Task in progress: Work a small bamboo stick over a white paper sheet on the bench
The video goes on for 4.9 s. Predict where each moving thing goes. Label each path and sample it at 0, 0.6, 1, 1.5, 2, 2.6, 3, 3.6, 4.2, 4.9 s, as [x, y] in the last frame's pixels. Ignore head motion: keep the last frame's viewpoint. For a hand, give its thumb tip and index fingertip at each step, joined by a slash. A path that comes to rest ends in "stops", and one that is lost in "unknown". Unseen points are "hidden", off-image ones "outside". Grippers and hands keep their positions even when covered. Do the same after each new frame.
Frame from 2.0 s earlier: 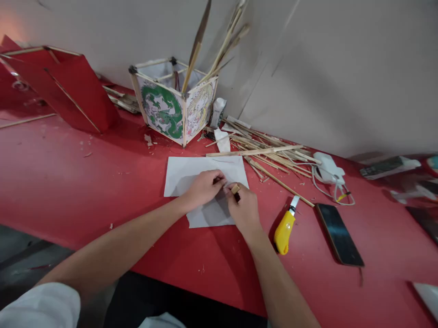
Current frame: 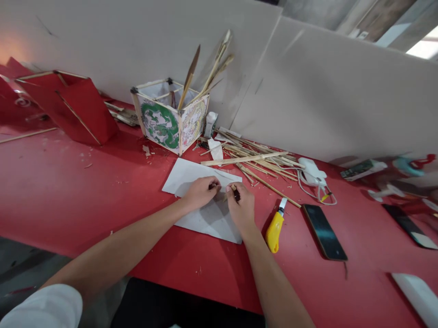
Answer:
small bamboo stick: [229, 190] [230, 189] [234, 188] [226, 188] [223, 191] [225, 190] [227, 189] [222, 189] [223, 191] [221, 197]
right hand: [229, 188]/[227, 190] [229, 188]/[226, 191] [232, 186]/[229, 190] [225, 188]/[221, 191] [220, 190]/[219, 197] [222, 189]/[219, 193] [225, 188]/[221, 189] [221, 191]/[218, 193] [219, 193]/[218, 197] [223, 191]/[224, 195]

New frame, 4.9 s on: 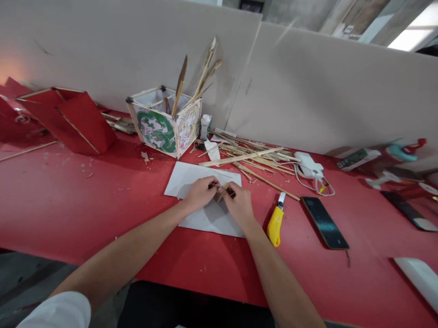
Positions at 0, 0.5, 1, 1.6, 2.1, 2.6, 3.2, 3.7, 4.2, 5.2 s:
small bamboo stick: [220, 196] [218, 197] [215, 196] [229, 187] [219, 187] [218, 196] [221, 191] [225, 191] [222, 193] [216, 198]
right hand: [222, 190]/[223, 194] [218, 192]/[220, 198] [215, 194]/[216, 198] [228, 186]/[228, 186] [227, 187]/[223, 190] [228, 193]/[220, 197] [231, 193]/[224, 197] [230, 191]/[225, 196] unknown

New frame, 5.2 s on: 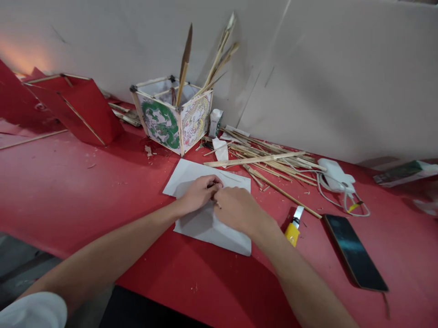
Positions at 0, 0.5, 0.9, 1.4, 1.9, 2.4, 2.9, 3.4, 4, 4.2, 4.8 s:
small bamboo stick: [218, 204] [224, 200] [242, 187] [244, 187] [242, 189] [235, 190] [237, 194] [238, 190] [238, 181] stops
right hand: [221, 204]/[222, 209] [225, 201]/[226, 207] [241, 191]/[242, 198] [242, 190]/[243, 199] [239, 192]/[243, 200] [233, 195]/[240, 202] [235, 195]/[243, 203] [232, 194]/[244, 195] [229, 182]/[236, 192] [229, 182]/[236, 192] [232, 182]/[239, 190]

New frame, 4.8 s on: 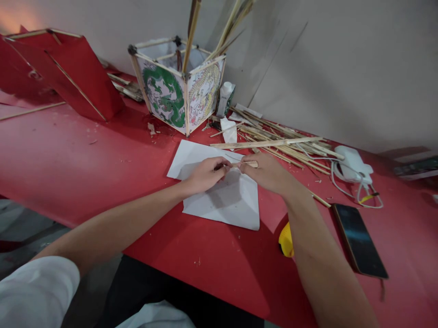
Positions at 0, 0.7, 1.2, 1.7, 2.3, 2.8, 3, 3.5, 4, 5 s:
small bamboo stick: [248, 164] [247, 157] [242, 157] [240, 160] [246, 154] [238, 161] [229, 168] [223, 170] [240, 161] [233, 167]
yellow utility knife: [287, 237] [287, 237] [287, 237] [287, 237] [287, 237] [287, 237] [287, 237] [297, 215] [304, 213] [302, 208]
left hand: [229, 167]/[231, 170] [234, 165]/[230, 171] [232, 165]/[231, 170] [232, 167]/[230, 172] [221, 159]/[224, 160] [217, 177]/[221, 165] [219, 180]/[220, 167] stops
right hand: [241, 164]/[248, 174] [237, 156]/[243, 157] [238, 154]/[243, 155] [235, 157]/[241, 159] [233, 153]/[241, 155] [232, 163]/[232, 165] [226, 169]/[225, 171] [228, 168]/[228, 173] [235, 164]/[234, 168] [234, 167]/[232, 170]

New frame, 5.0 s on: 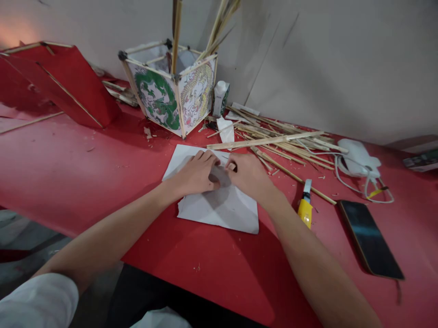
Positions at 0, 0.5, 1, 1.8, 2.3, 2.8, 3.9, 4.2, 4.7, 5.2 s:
small bamboo stick: [231, 167] [226, 173] [233, 169] [230, 176] [235, 175] [235, 177] hidden hidden hidden hidden
left hand: [217, 182]/[218, 167] [216, 182]/[218, 168] [217, 182]/[219, 168] [217, 182]/[219, 168] [216, 182]/[219, 167] [216, 182]/[219, 168] [223, 190]/[217, 164] stops
right hand: [232, 167]/[229, 170] [228, 171]/[226, 174] [234, 168]/[231, 169] [235, 174]/[230, 178] [236, 176]/[236, 178] [236, 177]/[238, 181] [251, 165]/[257, 168] [235, 163]/[245, 167] [246, 158]/[252, 161] [237, 166]/[243, 170]

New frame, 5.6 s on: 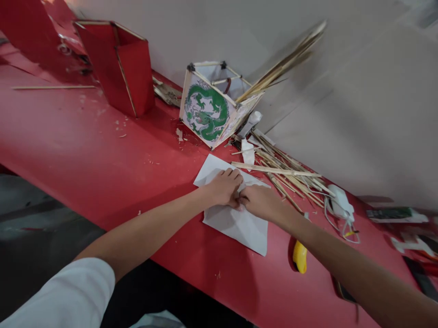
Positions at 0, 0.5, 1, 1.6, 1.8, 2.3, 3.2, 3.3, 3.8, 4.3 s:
small bamboo stick: hidden hidden hidden hidden hidden hidden hidden hidden [273, 200] [280, 207]
left hand: [241, 209]/[239, 184] [240, 207]/[239, 184] [239, 208]/[239, 185] [240, 207]/[240, 185] [240, 208]/[240, 184] [241, 209]/[241, 184] [242, 209]/[241, 185] [242, 209]/[242, 186] [263, 210]/[272, 193] [269, 217]/[290, 208]
right hand: [240, 196]/[243, 202] [242, 193]/[246, 199] [246, 193]/[249, 198] [243, 197]/[245, 199] [266, 191]/[266, 192] [269, 191]/[267, 192] [267, 194]/[265, 198] [275, 193]/[275, 200] [275, 201]/[265, 199] [285, 211]/[272, 203]

